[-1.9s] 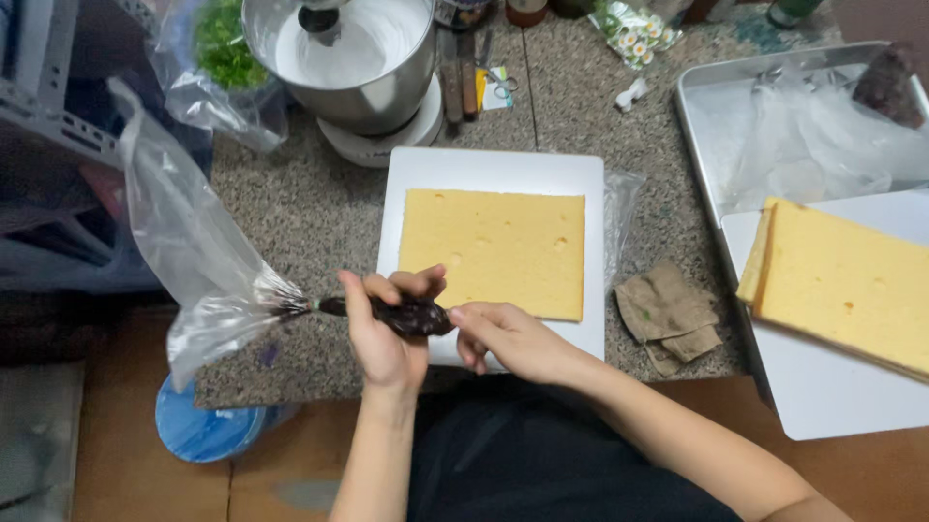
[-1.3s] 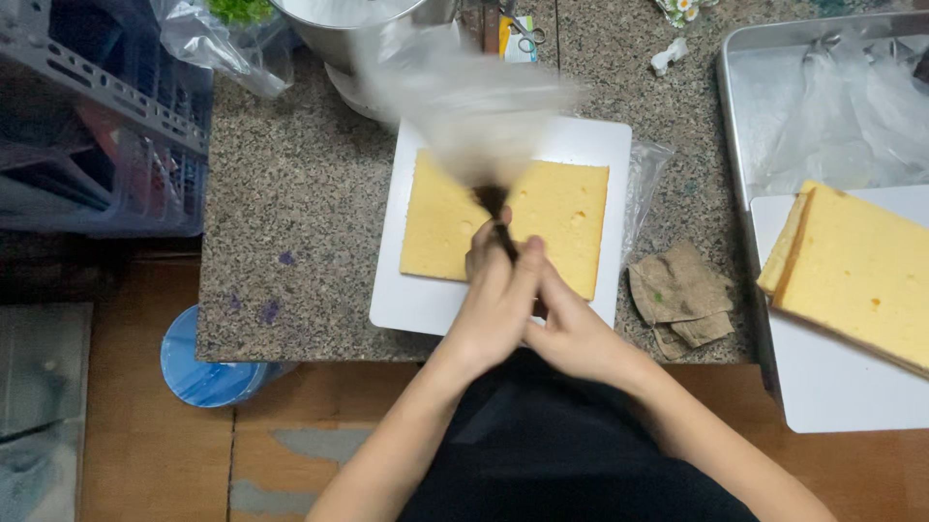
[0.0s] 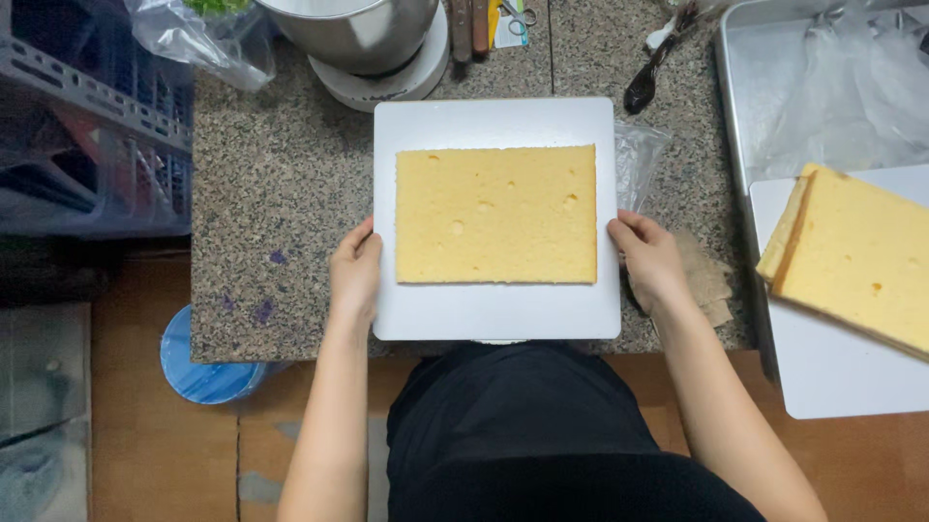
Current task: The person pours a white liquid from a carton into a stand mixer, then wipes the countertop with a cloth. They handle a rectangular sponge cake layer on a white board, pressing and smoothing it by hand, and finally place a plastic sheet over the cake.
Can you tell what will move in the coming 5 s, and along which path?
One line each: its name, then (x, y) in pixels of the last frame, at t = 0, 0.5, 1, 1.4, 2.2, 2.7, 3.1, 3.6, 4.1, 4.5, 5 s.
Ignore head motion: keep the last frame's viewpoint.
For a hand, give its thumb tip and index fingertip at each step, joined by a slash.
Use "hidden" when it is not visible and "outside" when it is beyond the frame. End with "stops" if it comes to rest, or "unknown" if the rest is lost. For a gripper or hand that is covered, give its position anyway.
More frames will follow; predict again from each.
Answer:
brown cloth: (703, 283) (703, 283) (703, 283) (689, 231) (396, 111) (459, 46) (367, 107) (400, 69) (505, 64) (677, 52) (688, 254)
left hand: (378, 236)/(379, 220) (384, 247)/(383, 227) (384, 230)/(380, 212) (387, 230)/(378, 198) (382, 218)/(377, 184) stops
right hand: (612, 223)/(611, 215) (612, 218)/(612, 207) (670, 207)/(680, 201) (717, 200)/(739, 202) (427, 106)/(418, 83) (487, 31)/(483, 8) (402, 127)/(393, 120) (432, 77)/(414, 75) (521, 68)/(502, 72) (711, 10)/(697, 9) (703, 218)/(691, 200)

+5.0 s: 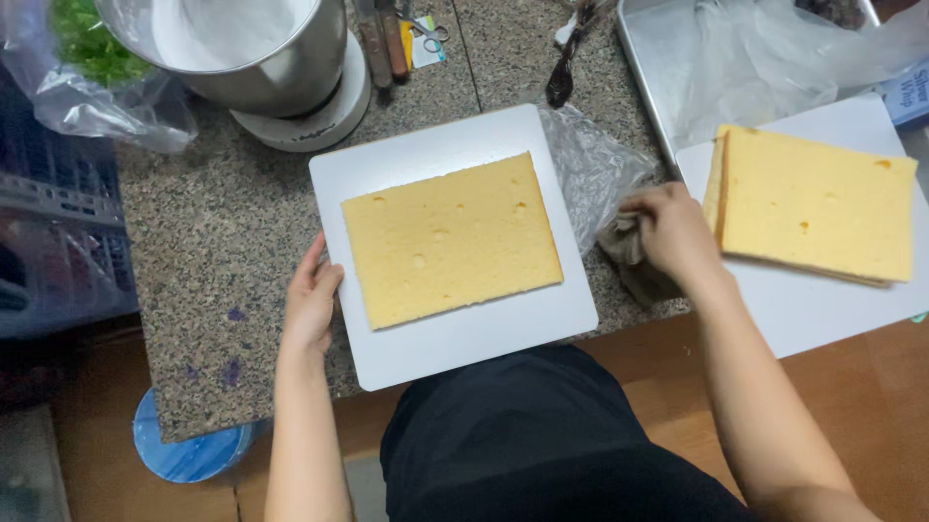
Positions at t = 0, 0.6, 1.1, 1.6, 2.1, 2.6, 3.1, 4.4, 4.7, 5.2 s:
brown cloth: (636, 249) (657, 258) stops
clear plastic sheet: (592, 171) (599, 160) (680, 46) (588, 97) stops
left hand: (339, 268)/(325, 233) (351, 270)/(335, 239) (354, 267)/(338, 239) (349, 271)/(331, 249) (426, 267)/(419, 232) (439, 253)/(437, 215) (441, 250)/(439, 213) (448, 247)/(449, 211) (449, 248)/(450, 212) (432, 246)/(428, 208)
right hand: (641, 215)/(626, 200) (578, 229)/(568, 197) (685, 98)/(682, 58) (586, 148)/(575, 127) (462, 253)/(431, 225) (487, 244)/(459, 210) (483, 240)/(455, 208) (521, 224)/(488, 199) (515, 224)/(485, 201) (481, 227)/(456, 194)

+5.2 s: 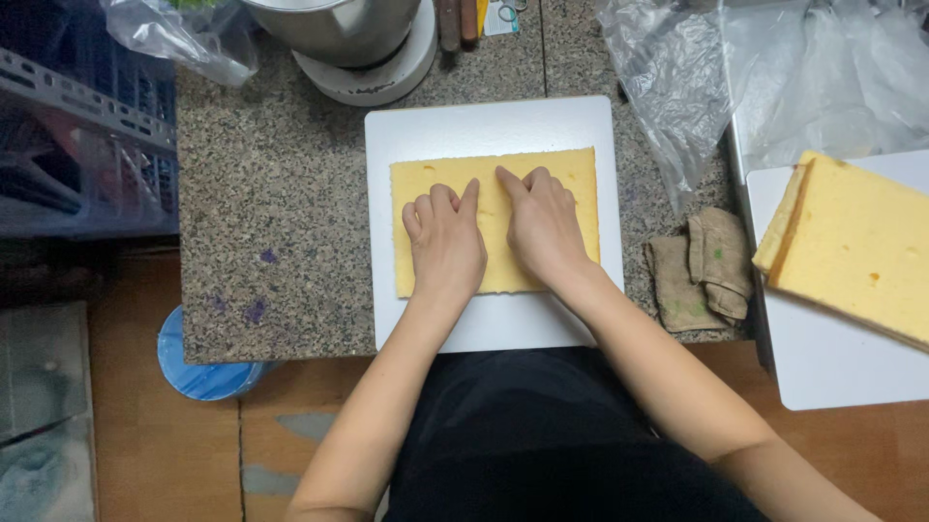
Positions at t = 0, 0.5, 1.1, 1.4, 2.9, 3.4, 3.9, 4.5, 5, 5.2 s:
left hand: (469, 221)/(472, 181) (470, 230)/(473, 190) (489, 235)/(496, 194) (503, 236)/(512, 195) (476, 234)/(462, 197) (465, 250)/(487, 215) (451, 265)/(466, 223) (441, 274)/(462, 248) (477, 278)/(504, 252) (466, 282)/(490, 252)
right hand: (523, 210)/(503, 170) (513, 225)/(493, 186) (539, 228)/(522, 189) (550, 227)/(531, 192) (594, 227)/(582, 190) (564, 234)/(532, 203) (567, 250)/(540, 218) (531, 269)/(498, 243) (596, 262)/(570, 234) (584, 265)/(555, 238)

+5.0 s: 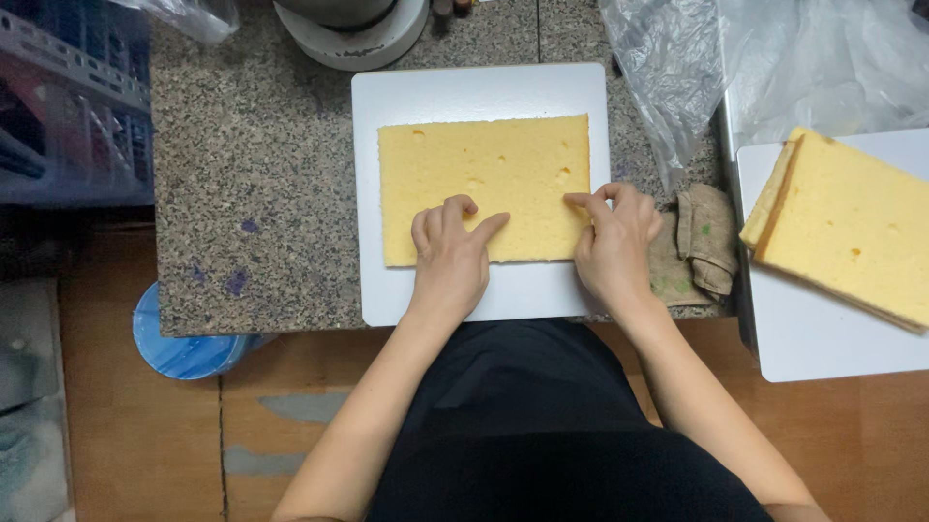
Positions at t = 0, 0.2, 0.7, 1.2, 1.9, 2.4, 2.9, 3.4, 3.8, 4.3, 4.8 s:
left hand: (475, 244)/(503, 218) (464, 248)/(488, 218) (455, 261)/(475, 244) (439, 258)/(459, 244) (460, 236)/(452, 250) (375, 297)/(359, 230) (183, 246)/(213, 211) outside (223, 339)/(188, 283) (290, 394)/(343, 364) outside
right hand: (594, 229)/(570, 200) (583, 233)/(554, 205) (530, 259)/(499, 242) (579, 252)/(554, 239) (546, 223)/(529, 256) (323, 210)/(268, 248) (63, 370)/(57, 346) (160, 243)/(145, 263) (154, 260)/(122, 283) (240, 507)/(214, 480) (326, 377)/(305, 397)

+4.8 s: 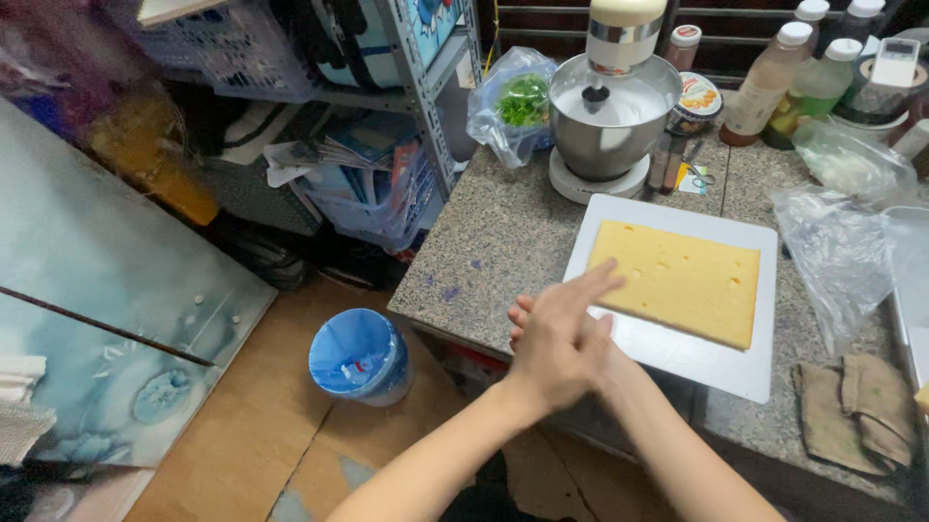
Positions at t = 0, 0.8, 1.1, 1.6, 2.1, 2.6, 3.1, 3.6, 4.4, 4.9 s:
white square cake board: (672, 286) (672, 286) (672, 286) (672, 286) (661, 273) (669, 273) (670, 273) (668, 265) (671, 252) (667, 259)
rectangular sponge cake layer: (674, 281) (674, 281) (674, 281) (674, 281) (662, 269) (670, 268) (671, 269) (670, 261) stops
left hand: (613, 322)/(626, 286) (506, 275)/(517, 271) (530, 268)/(538, 262) (560, 246)/(559, 246) (570, 248)/(563, 250) (573, 250)/(572, 256) (574, 250)/(572, 254) (574, 245)/(573, 250) (570, 246)/(568, 248) (567, 251)/(570, 257)
right hand: (548, 301)/(529, 308) (663, 294)/(651, 284) (742, 372)/(736, 361) (802, 311)/(798, 308) (767, 296)/(759, 300) (772, 293)/(763, 295) (774, 296)/(770, 298) (771, 292)/(764, 294) (778, 280)/(793, 280) (776, 298)/(775, 299)

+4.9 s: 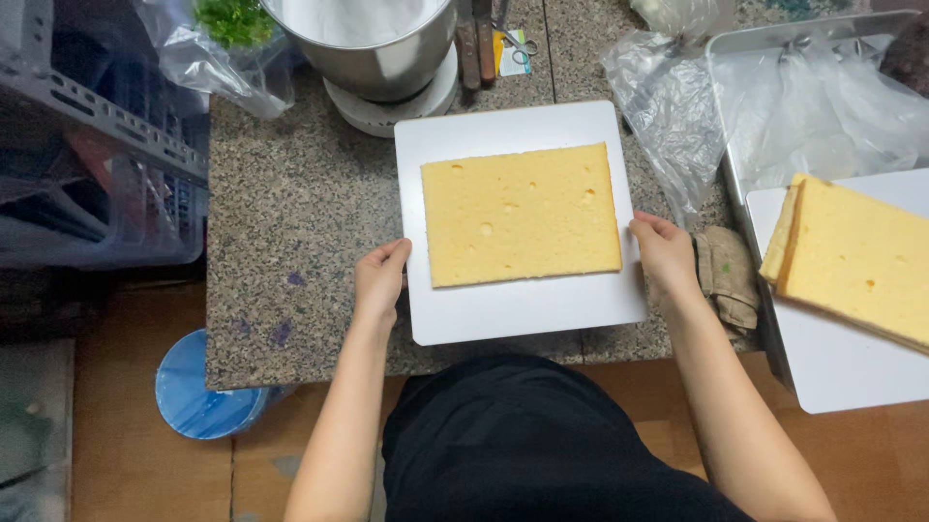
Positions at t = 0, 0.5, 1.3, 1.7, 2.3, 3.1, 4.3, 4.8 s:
left hand: (406, 243)/(413, 244) (395, 238)/(402, 239) (321, 253)/(293, 195) (308, 232)/(296, 196) (319, 249)/(293, 193) stops
right hand: (634, 223)/(632, 216) (632, 205)/(645, 183) (347, 225)/(357, 187) (351, 232)/(359, 197) (355, 234)/(365, 206) (359, 233)/(371, 216) (352, 228)/(362, 204) (353, 232)/(355, 216)

